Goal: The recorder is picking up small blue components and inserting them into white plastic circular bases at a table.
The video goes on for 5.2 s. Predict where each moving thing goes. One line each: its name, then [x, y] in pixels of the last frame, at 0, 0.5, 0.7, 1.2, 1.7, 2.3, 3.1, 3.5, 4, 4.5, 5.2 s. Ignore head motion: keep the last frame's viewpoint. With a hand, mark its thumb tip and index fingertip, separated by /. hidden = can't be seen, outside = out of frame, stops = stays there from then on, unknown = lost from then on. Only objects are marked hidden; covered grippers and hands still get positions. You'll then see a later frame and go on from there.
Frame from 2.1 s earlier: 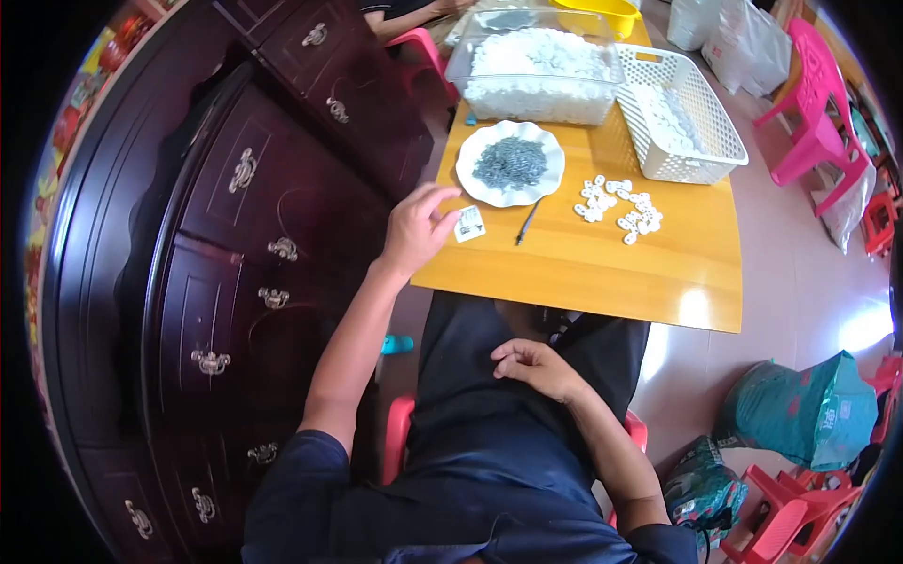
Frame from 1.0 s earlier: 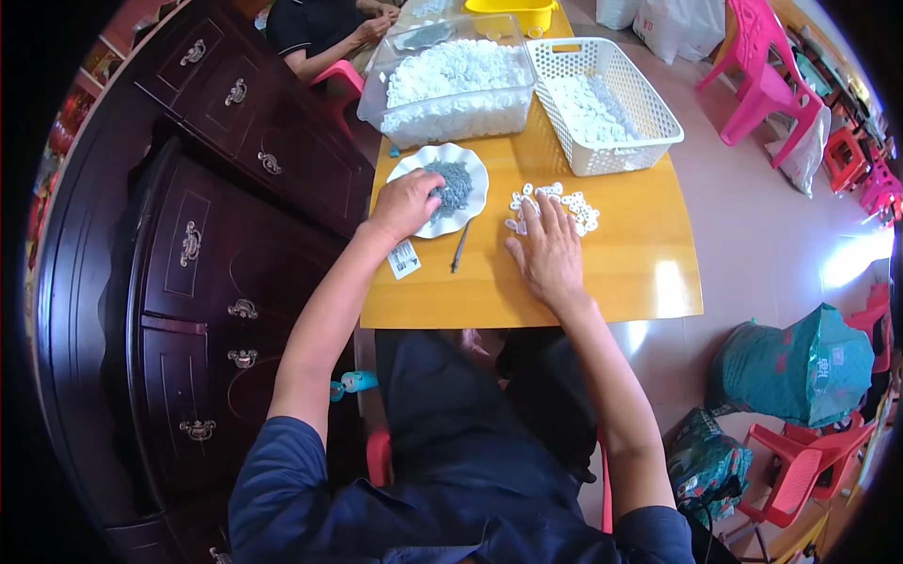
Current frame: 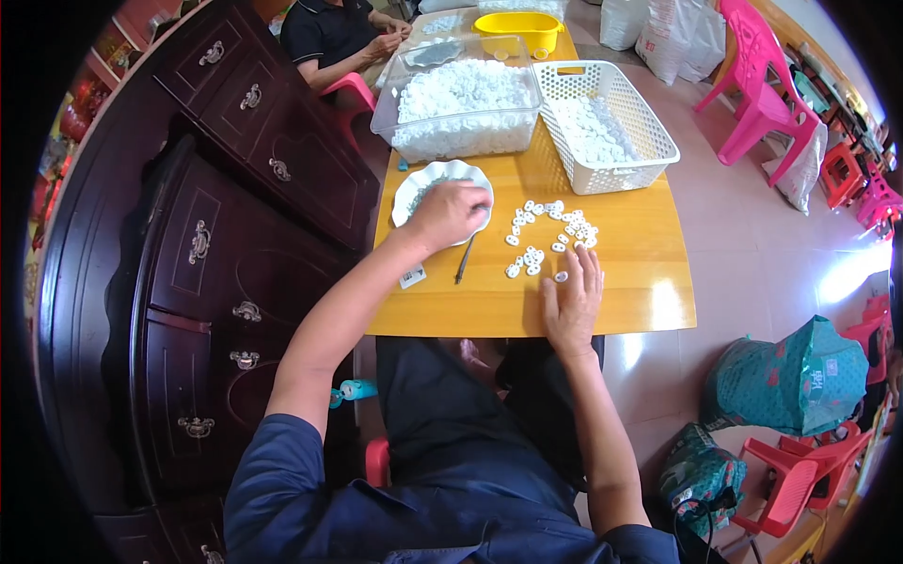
left hand: [483, 212]/[486, 208] [540, 235]/[540, 233] [539, 234]/[541, 230] [517, 210]/[518, 207] [455, 205]/[453, 205] [459, 204]/[456, 204] [519, 298]/[520, 301] [512, 297]/[511, 299] [504, 296]/[500, 296] [488, 292]/[485, 295] [489, 297]/[486, 300]
right hand: [546, 282]/[566, 251] [564, 278]/[576, 257] [564, 278]/[576, 257] [563, 278]/[574, 258] [565, 276]/[576, 257] [567, 277]/[580, 257] [530, 306]/[514, 314] [523, 302]/[516, 311] [517, 300]/[510, 312] [547, 277]/[550, 275] [550, 254]/[551, 245]

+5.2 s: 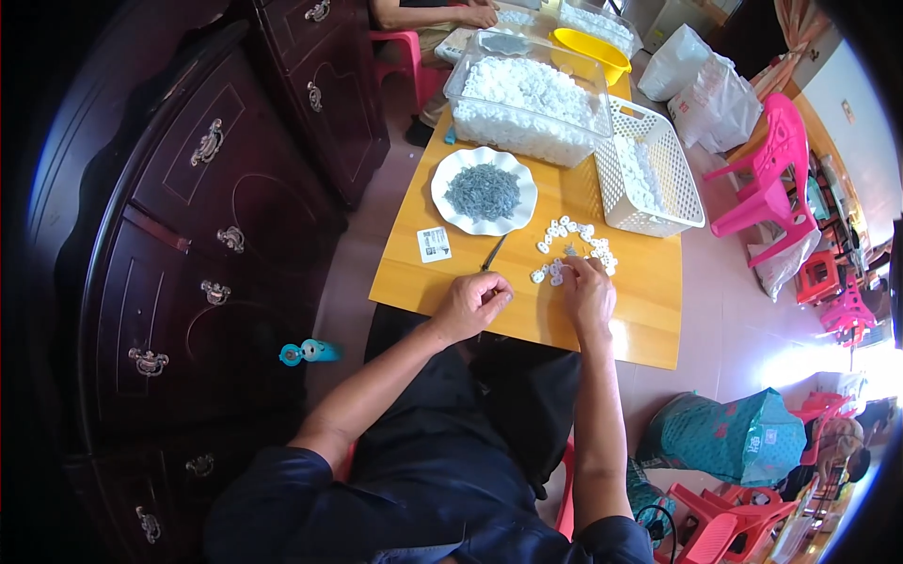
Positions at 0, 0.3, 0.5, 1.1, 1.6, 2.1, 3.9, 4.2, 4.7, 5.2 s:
white plastic base: hidden hidden hidden [548, 335] [555, 335] [553, 334] [557, 337] [562, 336] [579, 332] [578, 335]
left hand: [508, 295]/[504, 298] [507, 296]/[503, 298] [508, 294]/[504, 297] [547, 331]/[543, 331] [552, 331]/[552, 331] [550, 330]/[550, 330] [549, 333]/[547, 333] [553, 336]/[552, 334] [538, 292]/[546, 280] [548, 294]/[550, 286]
right hand: [567, 270]/[570, 262] [565, 268]/[568, 264] [568, 267]/[574, 265] [551, 339]/[550, 331] [555, 340]/[556, 333] [556, 343]/[564, 339] [557, 338]/[555, 337] [564, 339]/[561, 337] [582, 335]/[579, 331] [582, 337]/[579, 333]

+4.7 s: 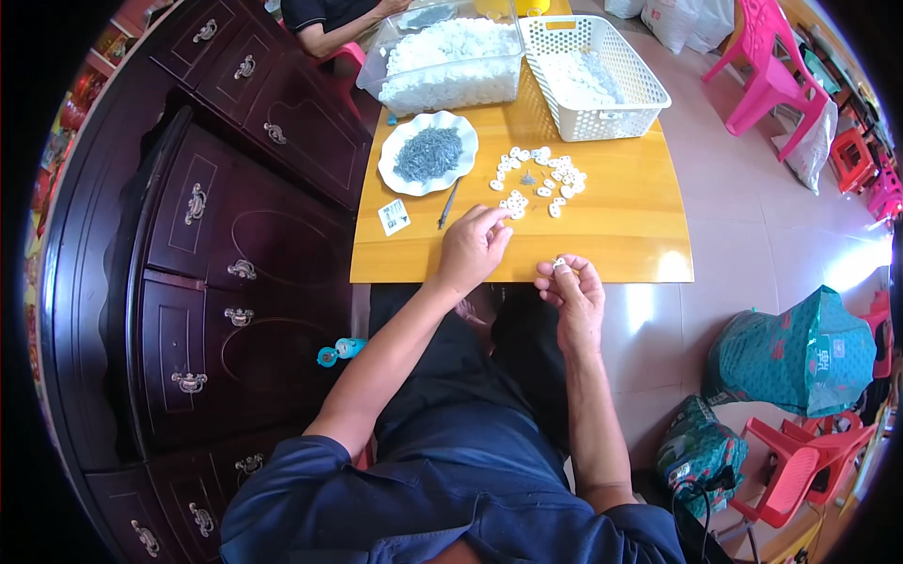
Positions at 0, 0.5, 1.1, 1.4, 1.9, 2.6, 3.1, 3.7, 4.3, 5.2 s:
white plastic base: [559, 262] [559, 265] [554, 266] [543, 270] [539, 270] [538, 271] [533, 272] [540, 273] [539, 273] [597, 236]
white plastic mating piece: hidden hidden [519, 243] [522, 254] [527, 260] [527, 263] [530, 270] [538, 270] [538, 272] [597, 236]
left hand: [505, 232]/[509, 218] [516, 231]/[516, 222] [519, 249]/[520, 241] [524, 260]/[526, 254] [525, 268]/[532, 254] [524, 273]/[533, 257] [530, 279]/[541, 265] [541, 281]/[544, 260] [544, 282]/[546, 263] [565, 239]/[568, 212]
right hand: [562, 265]/[559, 260] [563, 266]/[561, 263] [557, 268]/[557, 266] [549, 272]/[549, 267] [545, 274]/[544, 267] [542, 274]/[542, 268] [539, 274]/[536, 272] [553, 268]/[542, 268] [553, 269]/[541, 273] [589, 263]/[584, 266]

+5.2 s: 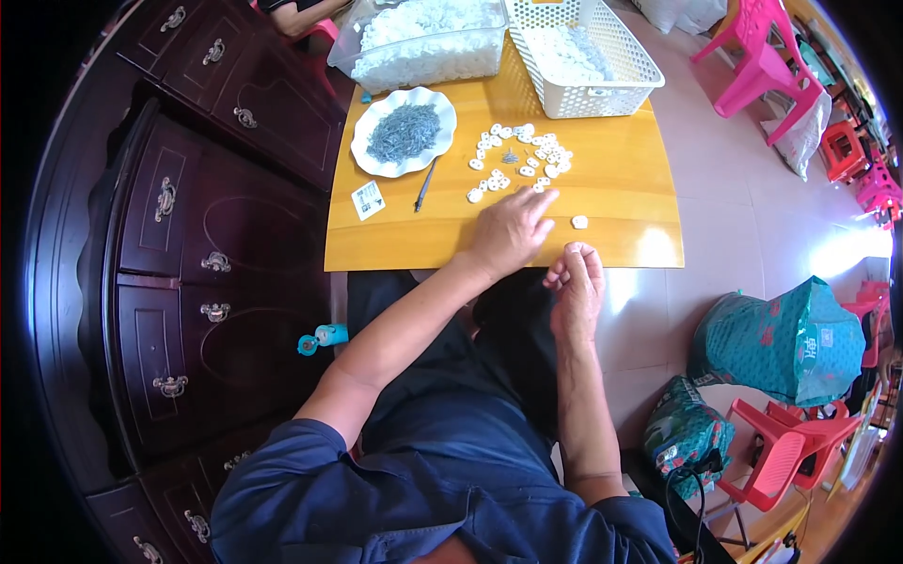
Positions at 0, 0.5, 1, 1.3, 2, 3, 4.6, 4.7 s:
white two-hole plastic piece: [538, 188] [532, 211] stops
left hand: [550, 221]/[552, 192] [533, 220]/[531, 210] [530, 214]/[529, 207] [533, 197]/[543, 176] [508, 266]/[505, 247] [521, 254]/[529, 241] [527, 229]/[518, 221] [533, 239]/[524, 230]
right hand: [575, 246]/[569, 249] [562, 245]/[557, 250] [545, 248]/[540, 250] unknown

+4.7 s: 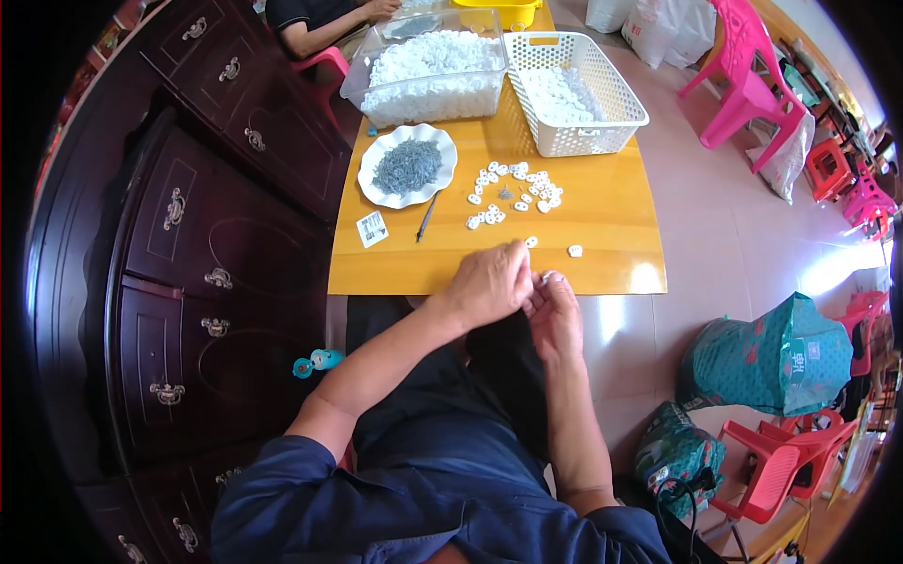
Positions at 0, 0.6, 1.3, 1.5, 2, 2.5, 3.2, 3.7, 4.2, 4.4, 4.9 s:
white plastic base: [549, 278] [547, 276] [524, 277] [523, 279] [522, 278] [524, 279] stops
left hand: [526, 269]/[518, 261] [541, 323]/[541, 319] [512, 268]/[512, 255] [513, 271]/[513, 258] [514, 272]/[514, 259] [515, 273]/[516, 262] [513, 276]/[514, 267] [512, 275]/[513, 265] [515, 274]/[519, 263] stops
right hand: [555, 275]/[543, 276] [557, 279]/[545, 276] [529, 279]/[526, 277] [527, 281]/[522, 277] [525, 282]/[522, 278] [524, 284]/[521, 281] [524, 287]/[523, 286] stops

